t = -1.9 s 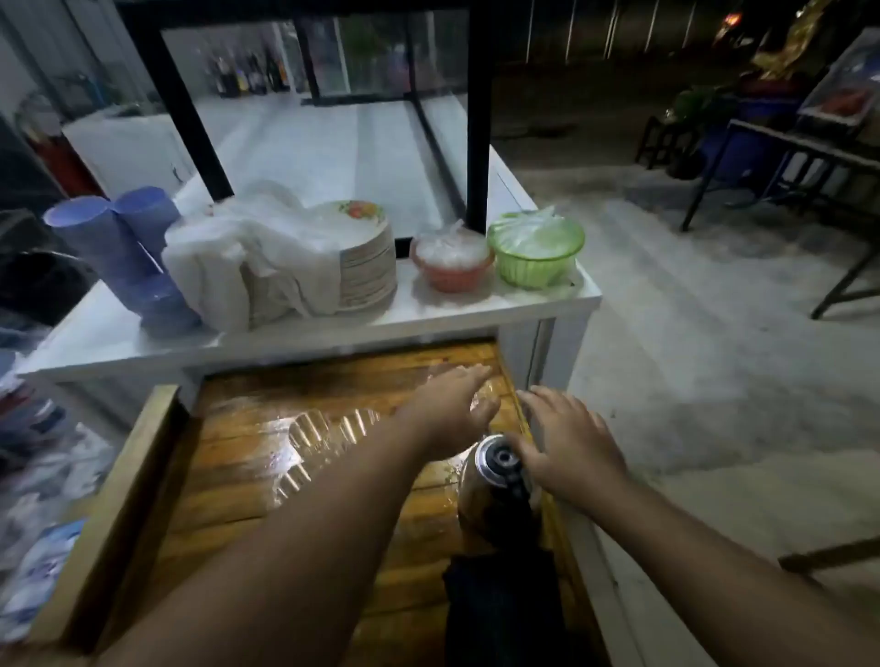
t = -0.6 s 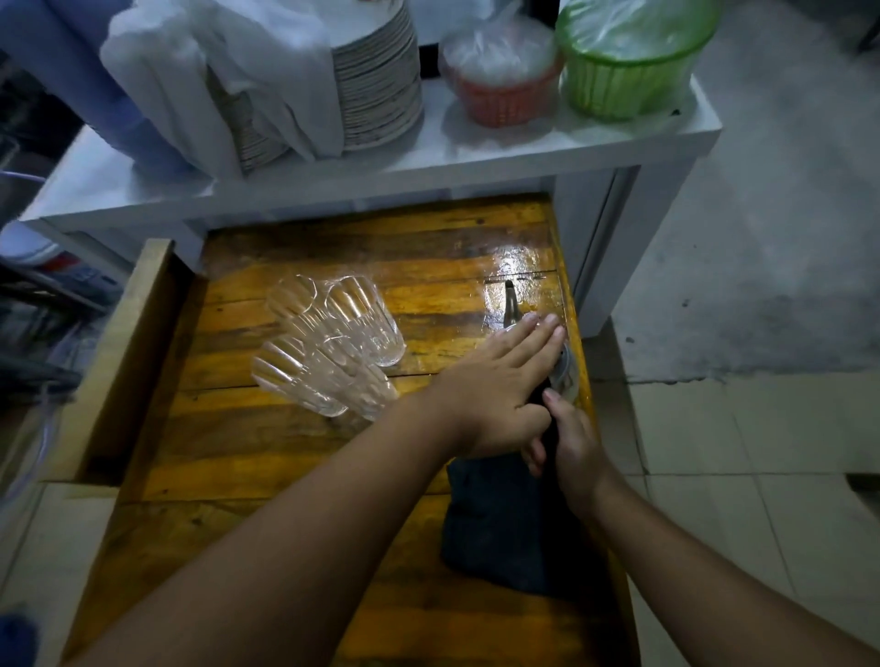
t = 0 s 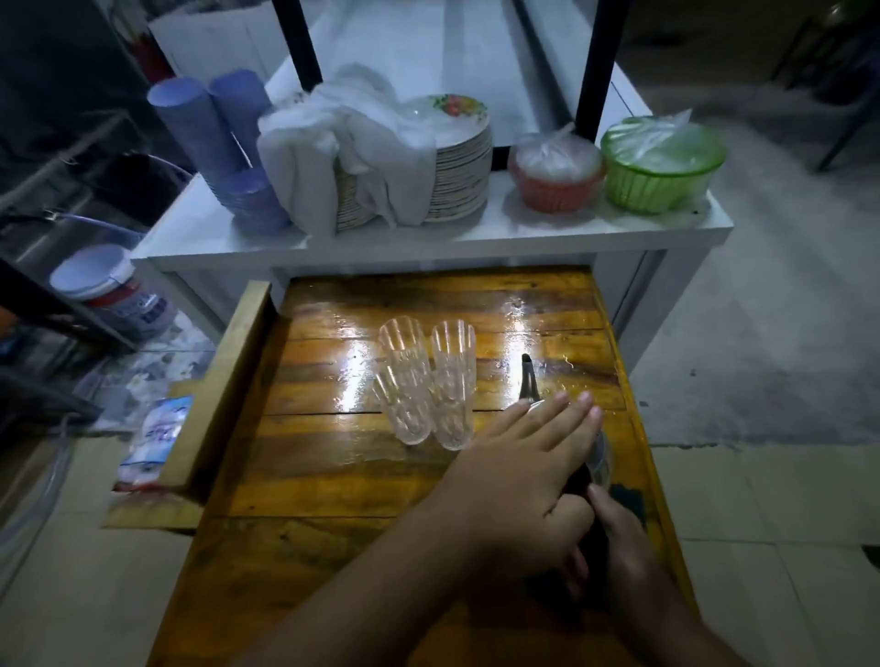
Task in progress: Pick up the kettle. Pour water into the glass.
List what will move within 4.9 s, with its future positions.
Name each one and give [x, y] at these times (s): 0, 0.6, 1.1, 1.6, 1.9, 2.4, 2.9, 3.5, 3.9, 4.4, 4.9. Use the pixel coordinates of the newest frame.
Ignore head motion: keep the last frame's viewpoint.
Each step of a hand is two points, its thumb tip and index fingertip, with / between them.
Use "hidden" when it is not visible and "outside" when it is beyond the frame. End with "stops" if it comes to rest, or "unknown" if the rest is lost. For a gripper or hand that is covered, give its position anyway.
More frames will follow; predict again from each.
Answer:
steel kettle with black handle: [550, 474] [340, 509] [314, 511] [300, 500] [298, 506] [297, 507] [296, 514] [295, 522] [292, 521] [287, 526] [311, 513]
left hand: [573, 490]/[594, 400] [373, 499]/[414, 416] [358, 473]/[400, 406] [354, 451]/[396, 388] [354, 446]/[397, 387] [359, 433]/[398, 384] [358, 435]/[398, 386] [359, 437]/[396, 384] [356, 433]/[398, 380] [351, 432]/[394, 381] [366, 471]/[397, 400]
right hand: [569, 478]/[556, 573] [376, 490]/[376, 562] [363, 472]/[353, 549] [369, 444]/[354, 543] [369, 440]/[353, 542] [369, 434]/[354, 532] [366, 439]/[355, 537] [371, 440]/[355, 542] [367, 434]/[353, 536] [366, 435]/[351, 538] [369, 472]/[359, 565]

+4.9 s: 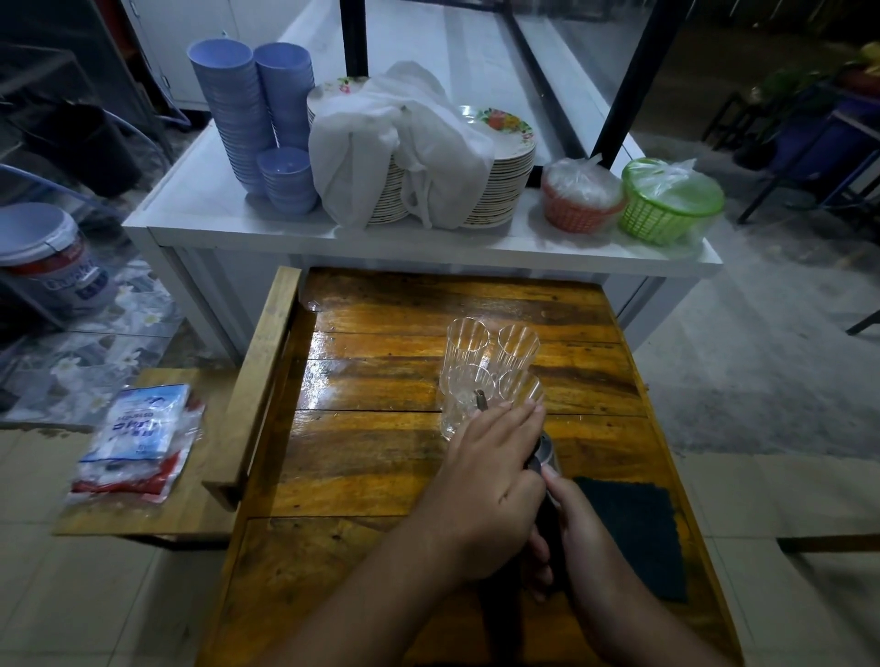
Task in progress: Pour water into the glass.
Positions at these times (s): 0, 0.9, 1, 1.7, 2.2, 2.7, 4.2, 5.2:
steel kettle with black handle: [512, 503] [523, 444] [518, 442] [512, 427] [517, 417] [519, 407] [514, 395] [512, 420]
left hand: [535, 464]/[544, 398] [530, 398]/[550, 341] [527, 391]/[546, 337] [516, 334]/[538, 324] [521, 298]/[532, 354] [516, 281]/[529, 325] [521, 289]/[507, 325] [522, 276]/[547, 326]
right hand: [535, 465]/[518, 555] [550, 389]/[538, 478] [545, 382]/[534, 466] [534, 345]/[540, 418] [533, 329]/[546, 389] [529, 315]/[546, 368] [519, 302]/[537, 344] [556, 353]/[560, 430]

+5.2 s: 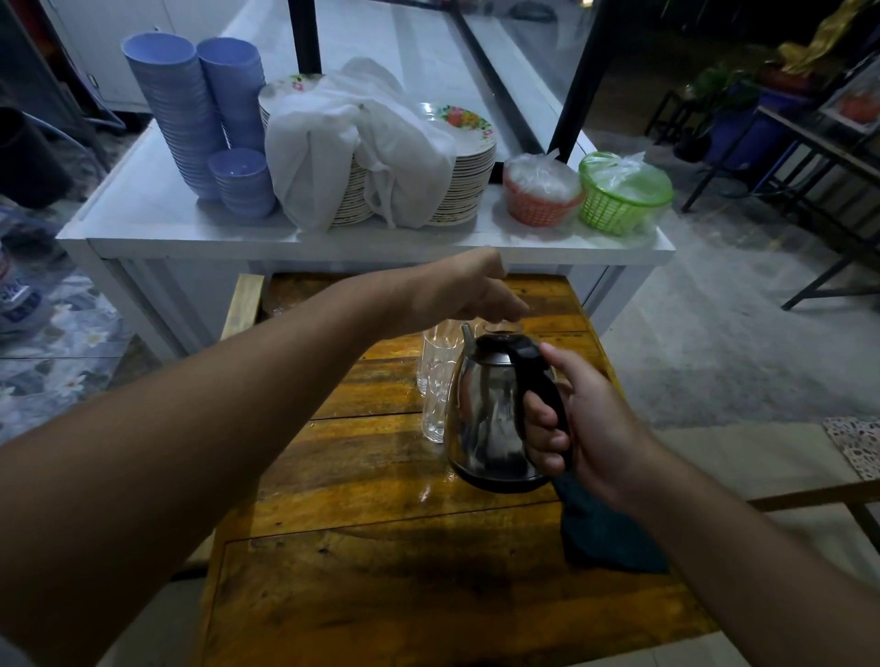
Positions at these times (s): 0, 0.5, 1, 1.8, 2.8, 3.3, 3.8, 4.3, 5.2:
steel kettle with black handle: [500, 414] [531, 446] [585, 466] [599, 449] [592, 443] [596, 444] [598, 445] [600, 451] [598, 453]
right hand: [538, 344]/[548, 420] [582, 393]/[594, 480] [596, 398]/[620, 465] [590, 363]/[621, 415] [582, 355]/[615, 397] [582, 354]/[613, 398] [585, 353]/[616, 402] [591, 358]/[620, 410] [622, 401]/[651, 482]

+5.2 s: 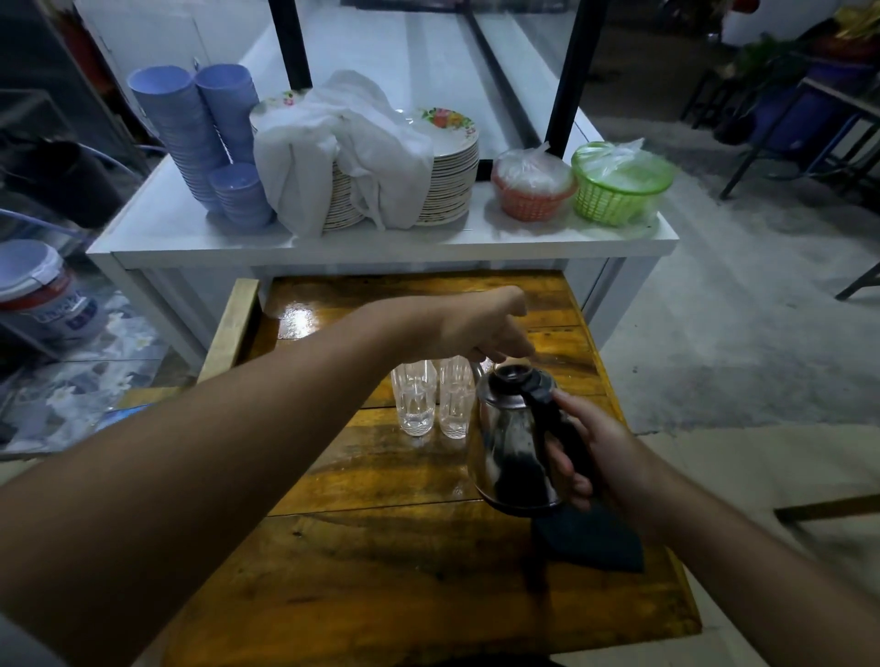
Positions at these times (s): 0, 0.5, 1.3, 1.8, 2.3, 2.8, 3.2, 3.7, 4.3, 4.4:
steel kettle with black handle: [518, 440] [531, 381] [522, 355] [525, 357] [524, 353] [527, 349] [526, 345] [526, 340] [530, 346] [531, 347]
left hand: [522, 307]/[530, 353] [523, 247]/[531, 293] [494, 260]/[499, 292] [484, 257]/[498, 297] [479, 257]/[493, 288] [479, 267]/[473, 280] [474, 252]/[476, 270] [472, 244]/[480, 266] [482, 253]/[480, 276] [482, 263]/[473, 280]
right hand: [549, 390]/[563, 468] [548, 303]/[570, 363] [497, 272]/[520, 298] [489, 274]/[510, 302] [489, 269]/[500, 304] [488, 263]/[497, 299] [485, 259]/[492, 301] [483, 257]/[493, 295] [492, 263]/[504, 305] [493, 266]/[506, 307]

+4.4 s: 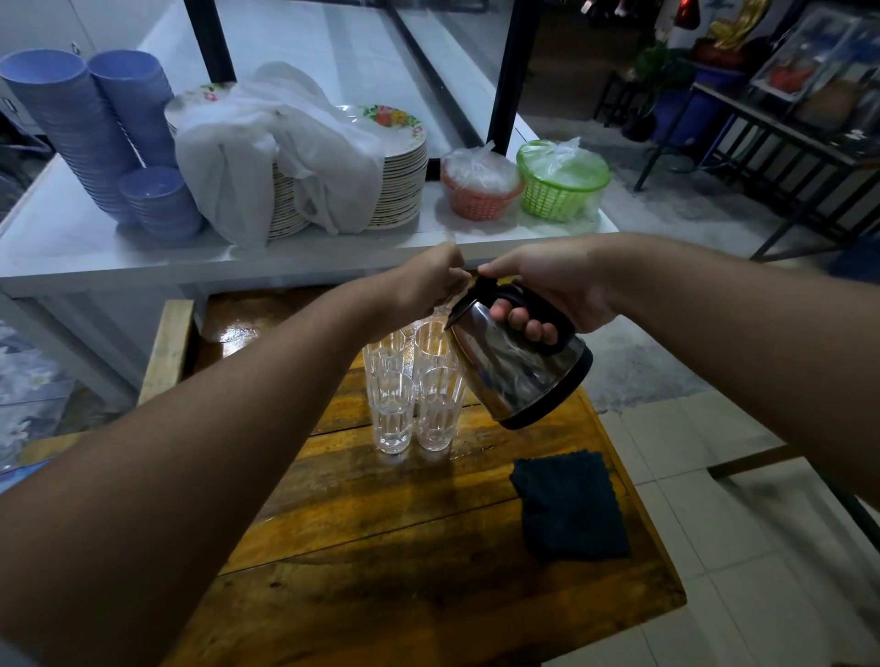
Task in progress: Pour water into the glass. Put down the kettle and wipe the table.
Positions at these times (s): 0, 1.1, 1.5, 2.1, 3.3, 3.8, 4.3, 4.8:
steel kettle with black handle: [514, 352] [515, 363] [544, 387] [548, 394] stops
dark teal cloth: [569, 506] [569, 506] [569, 506] [569, 506] [535, 520] [483, 541] [442, 516] [435, 518]
left hand: [464, 271]/[457, 289] [525, 278]/[522, 289] [588, 354]/[576, 329] [592, 395]/[581, 353] [450, 543]/[383, 488] [418, 556]/[347, 489] [385, 559]/[325, 485] [348, 575]/[291, 504]
right hand: [476, 273]/[500, 317] [560, 307]/[560, 375] [588, 362]/[560, 393] [589, 395]/[572, 413] [509, 541]/[503, 495] [457, 570]/[451, 520] [404, 532]/[416, 485] [395, 528]/[414, 481]

